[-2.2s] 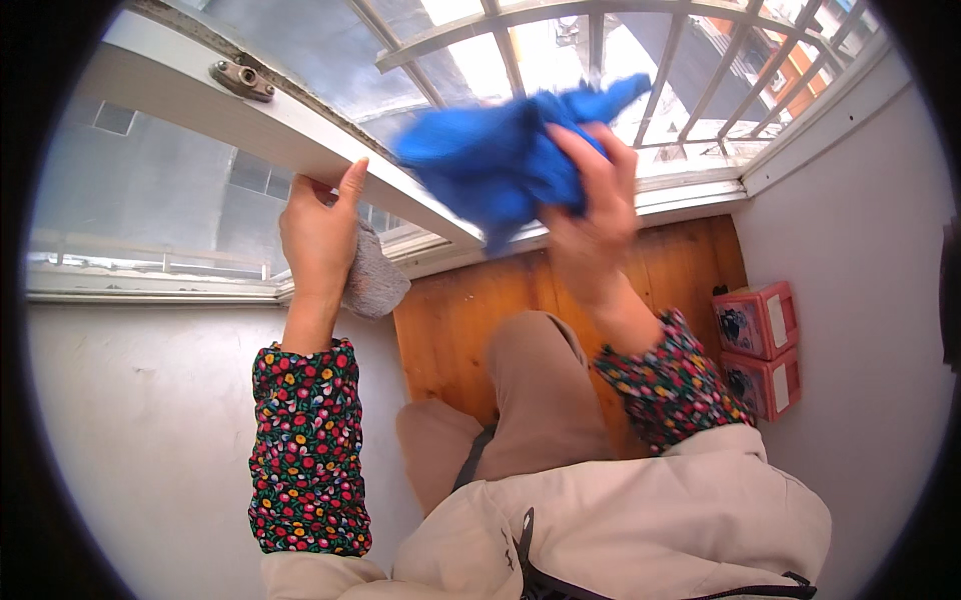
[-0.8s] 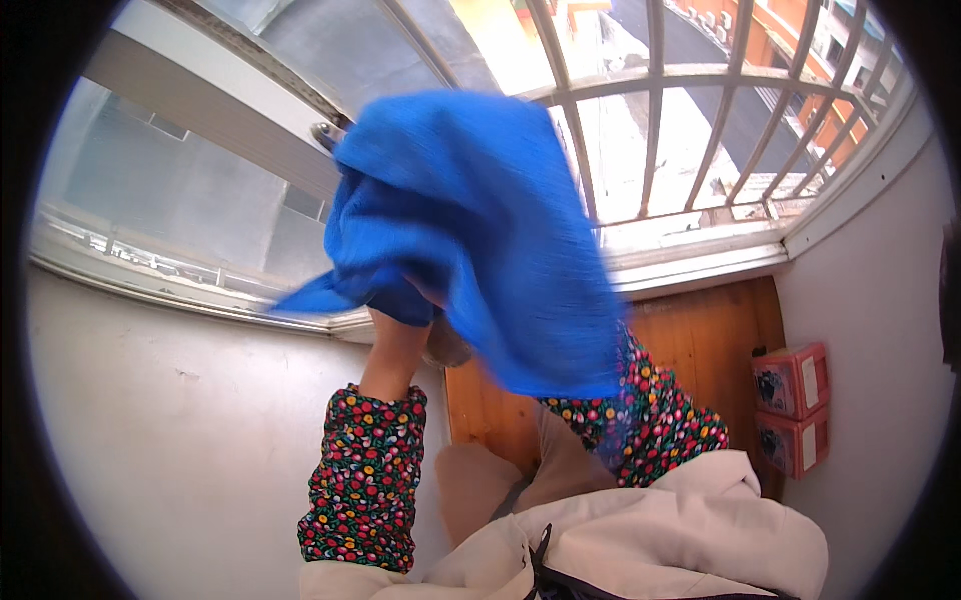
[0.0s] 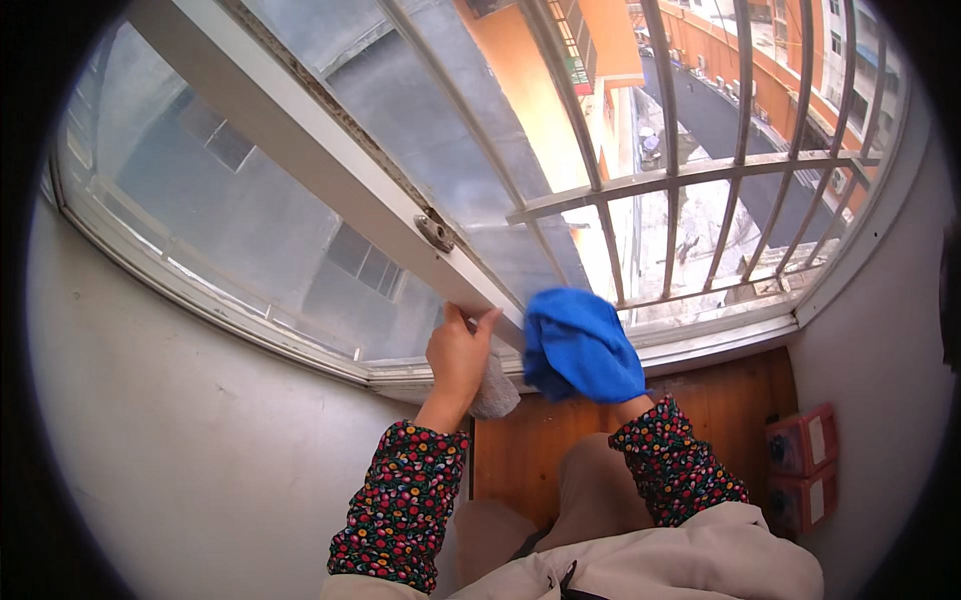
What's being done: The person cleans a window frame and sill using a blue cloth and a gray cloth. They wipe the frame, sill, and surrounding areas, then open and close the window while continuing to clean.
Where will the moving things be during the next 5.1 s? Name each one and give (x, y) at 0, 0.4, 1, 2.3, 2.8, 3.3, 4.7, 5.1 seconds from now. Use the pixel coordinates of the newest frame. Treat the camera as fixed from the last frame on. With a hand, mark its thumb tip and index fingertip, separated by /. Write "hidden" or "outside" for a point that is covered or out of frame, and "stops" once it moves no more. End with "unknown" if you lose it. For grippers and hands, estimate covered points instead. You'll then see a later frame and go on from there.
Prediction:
blue cloth: (578, 348) (332, 126) (565, 376) (653, 321) (807, 294) (693, 331) (648, 301) (714, 329)
gray cloth: (495, 390) (485, 397) (471, 406) (474, 405) (477, 404) (476, 404) (493, 398) (500, 397)
left hand: (490, 315)/(464, 314) (476, 343)/(470, 327) (469, 327)/(460, 341) (468, 326)/(459, 345) (470, 327)/(461, 346) (468, 327)/(459, 343) (491, 325)/(480, 341) (494, 327)/(482, 344)
right hand: (550, 326)/(548, 318) (439, 247)/(436, 240) (596, 353)/(598, 356) (631, 312)/(628, 308) (781, 278)/(777, 275) (682, 317)/(683, 314) (606, 300)/(607, 297) (685, 302)/(682, 306)

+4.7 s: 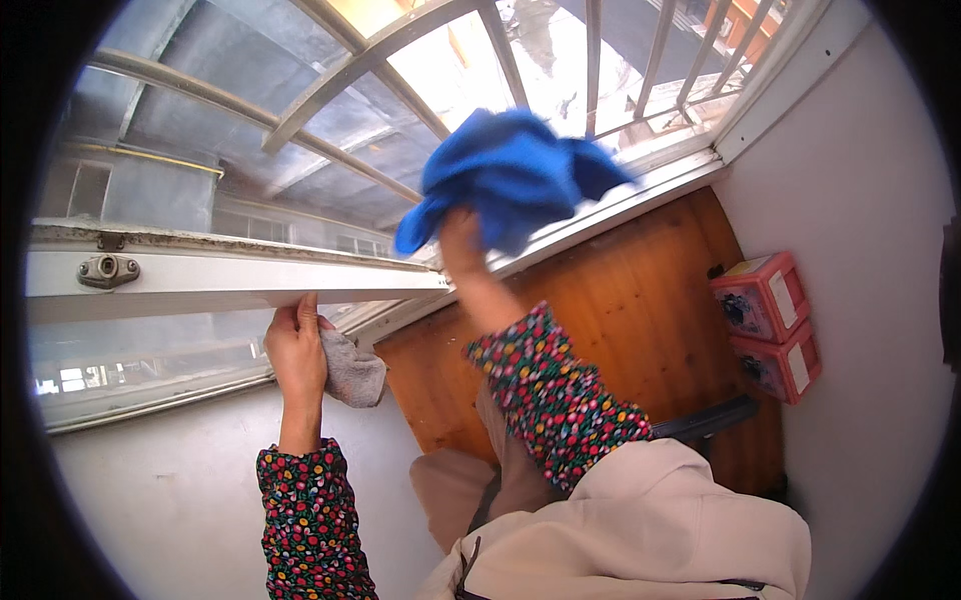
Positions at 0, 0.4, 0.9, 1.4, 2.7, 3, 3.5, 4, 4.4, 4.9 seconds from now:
blue cloth: (508, 177) (615, 185) (463, 242) (625, 165) (471, 230) (539, 250) (630, 274) (678, 311) (691, 317) (697, 338)
gray cloth: (351, 371) (355, 369) (359, 366) (364, 364) (432, 347) (421, 418) (371, 491) (370, 498) (367, 494) (372, 482)
left hand: (309, 290)/(314, 308) (310, 292)/(315, 312) (317, 283)/(319, 300) (320, 285)/(323, 304) (408, 284)/(403, 300) (396, 371)/(401, 380) (341, 461)/(346, 469) (338, 470)/(342, 479) (334, 466)/(334, 469) (340, 448)/(340, 452)
right hand: (450, 193)/(451, 189) (568, 161)/(565, 166) (444, 216)/(442, 217) (578, 158)/(576, 158) (462, 200)/(453, 200) (553, 246)/(551, 241) (654, 266)/(654, 260) (695, 310)/(696, 305) (707, 324)/(706, 318) (712, 333)/(707, 333)

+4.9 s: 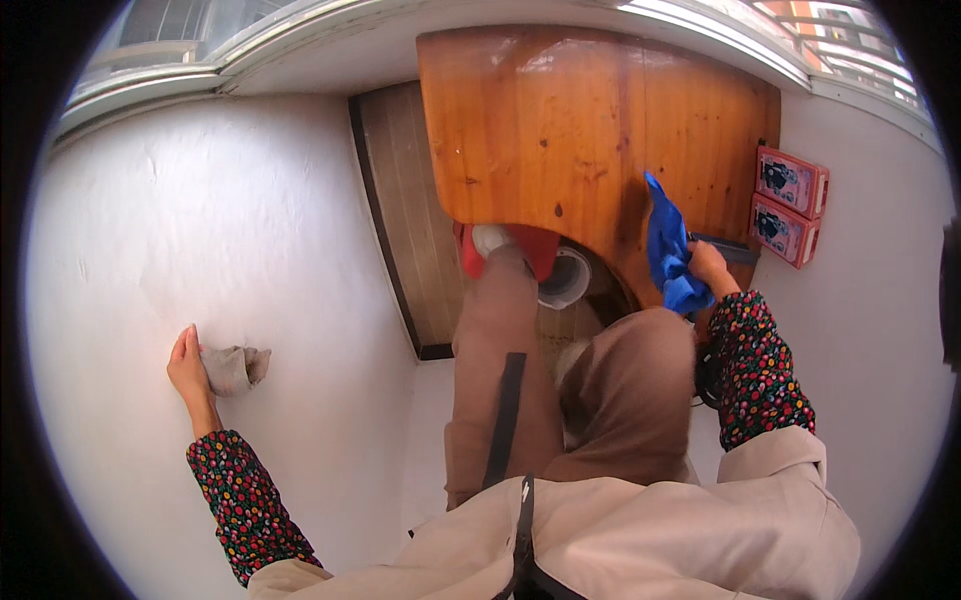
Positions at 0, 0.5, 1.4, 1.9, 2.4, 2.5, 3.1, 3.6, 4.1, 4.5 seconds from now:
blue cloth: (671, 252) (663, 268) (655, 231) (680, 315) (686, 286) (682, 273) (714, 245) (715, 257) (723, 242) (734, 216)
gray cloth: (234, 369) (222, 368) (193, 286) (200, 250) (344, 187) (373, 199) (373, 197) (353, 190) (358, 112) (331, 136)
left hand: (190, 328)/(191, 327) (173, 324)/(177, 326) (135, 235)/(145, 250) (143, 213)/(155, 226) (288, 131)/(308, 142) (324, 133)/(342, 148) (322, 125)/(344, 140) (301, 131)/(323, 141) (319, 46)/(339, 60) (282, 70)/(303, 78)
right hand: (692, 259)/(684, 253) (683, 284)/(677, 269) (668, 242)/(670, 236) (694, 323)/(700, 313) (707, 292)/(713, 282) (702, 282)/(709, 271) (731, 266)/(746, 258) (731, 280)/(743, 273) (746, 273)/(760, 265) (761, 240)/(775, 231)

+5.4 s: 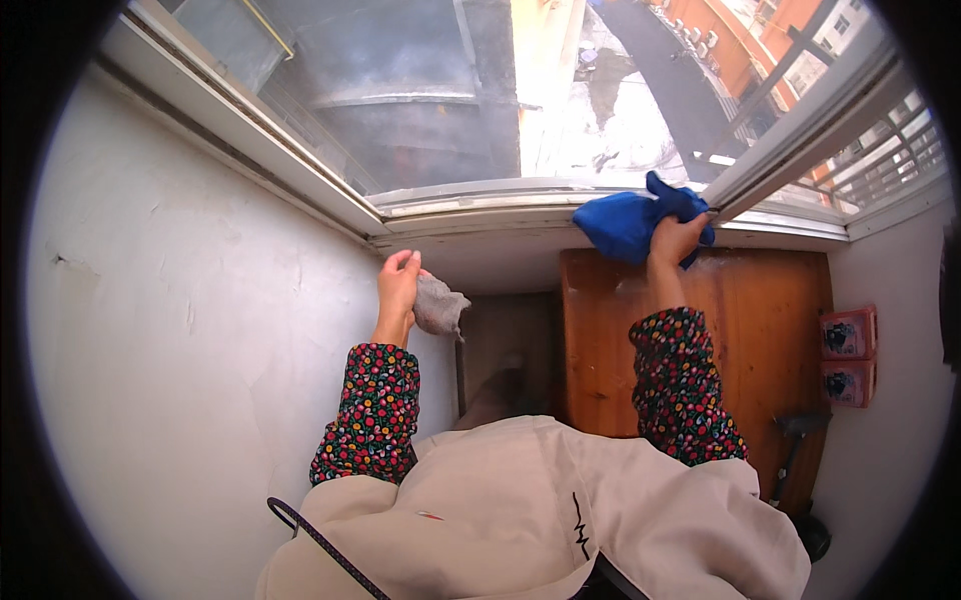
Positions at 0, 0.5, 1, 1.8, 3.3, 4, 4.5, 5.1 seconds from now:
blue cloth: (637, 222) (452, 259) (431, 243) (747, 498) (783, 493) stops
gray cloth: (438, 306) (407, 297) (418, 310) (387, 244) (423, 228) (443, 250) (436, 241) (463, 248)
sliding window sash with white frame: (466, 75) (466, 75) (466, 75) (466, 75) (466, 75) outside (623, 45) outside
left hand: (416, 252)/(414, 252) (392, 249)/(372, 231) (397, 242)/(387, 225) (367, 203)/(350, 199) (393, 205)/(383, 192) (412, 217)/(386, 200) (408, 215)/(394, 203) (425, 224)/(398, 211)
right hand: (676, 213)/(690, 208) (478, 232)/(485, 223) (413, 225)/(404, 214) (758, 505)/(759, 498) (746, 463)/(754, 460) (784, 140)/(814, 143) (788, 143)/(816, 145) (794, 162)/(807, 155)

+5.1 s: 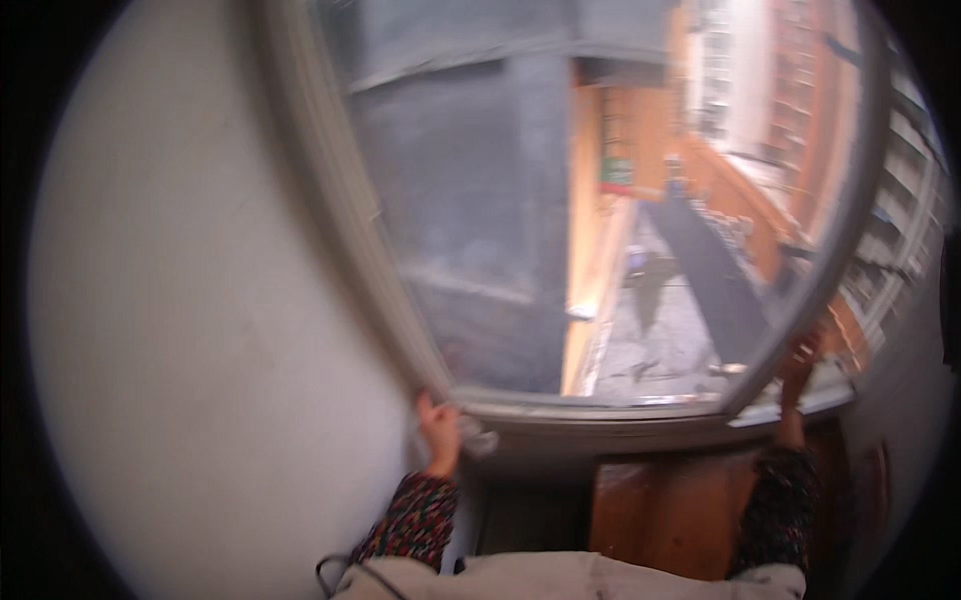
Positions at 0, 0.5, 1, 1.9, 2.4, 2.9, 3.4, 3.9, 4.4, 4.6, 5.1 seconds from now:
gray cloth: (476, 436) (455, 424) (439, 416) (443, 422) (434, 421) (442, 418) (453, 427) (464, 448) (459, 436) (457, 421) (427, 408)
sliding window sash with white frame: (578, 165) (560, 128) (543, 147) (544, 283) (555, 296) (557, 261) (553, 285) (597, 277) (591, 251) (563, 217) (500, 47)
left hand: (444, 408)/(421, 389) (428, 388)/(406, 371) (414, 378)/(393, 363) (416, 380)/(392, 366) (407, 380)/(383, 368) (416, 378)/(392, 366) (423, 383)/(401, 367) (441, 405)/(430, 389) (433, 394)/(414, 378) (425, 392)/(403, 379) (389, 376)/(376, 366)
right hand: (796, 336)/(808, 324) (794, 279)/(810, 273) (796, 271)/(817, 269) (850, 219)/(869, 218) (854, 199)/(868, 191) (852, 206)/(875, 197) (836, 210)/(863, 204) (850, 223)/(864, 238) (844, 212)/(858, 230) (841, 206)/(852, 219) (805, 173)/(833, 178)

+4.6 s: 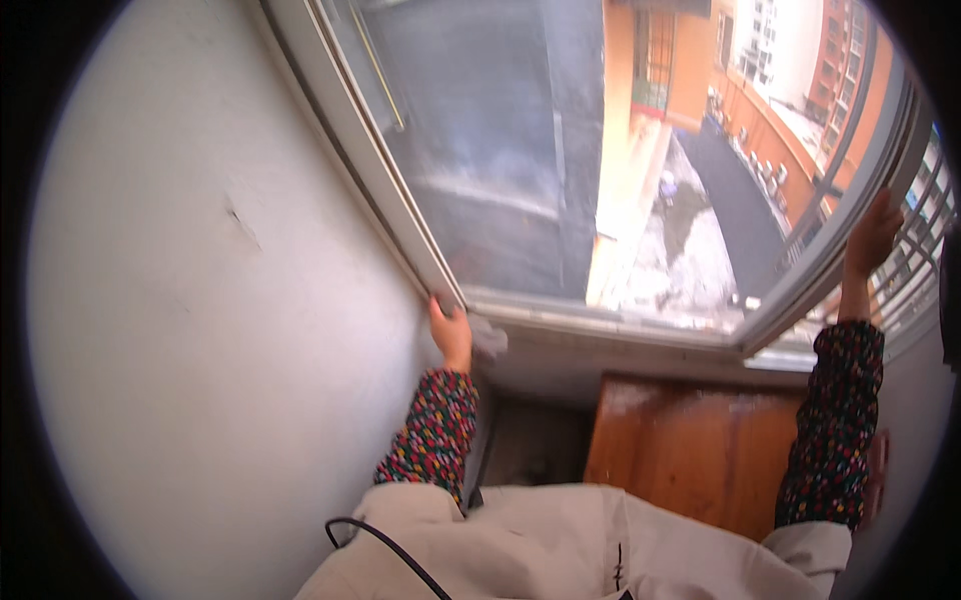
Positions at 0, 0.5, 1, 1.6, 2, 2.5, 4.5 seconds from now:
gray cloth: (486, 336) (455, 323) (408, 312) (380, 290) (369, 294) (363, 287) (426, 306)
sliding window sash with white frame: (601, 135) outside outside outside outside outside (559, 186)
left hand: (455, 307)/(432, 293) (418, 291)/(404, 281) (364, 272)/(366, 271) (396, 259)/(401, 267) (381, 275)/(384, 287) (353, 257)/(356, 257) (398, 262)/(377, 241)
right hand: (882, 190)/(889, 204) (856, 149)/(880, 164) (867, 115)/(897, 131) (874, 104)/(897, 125) (876, 92)/(899, 109) (876, 98)/(902, 117) unknown

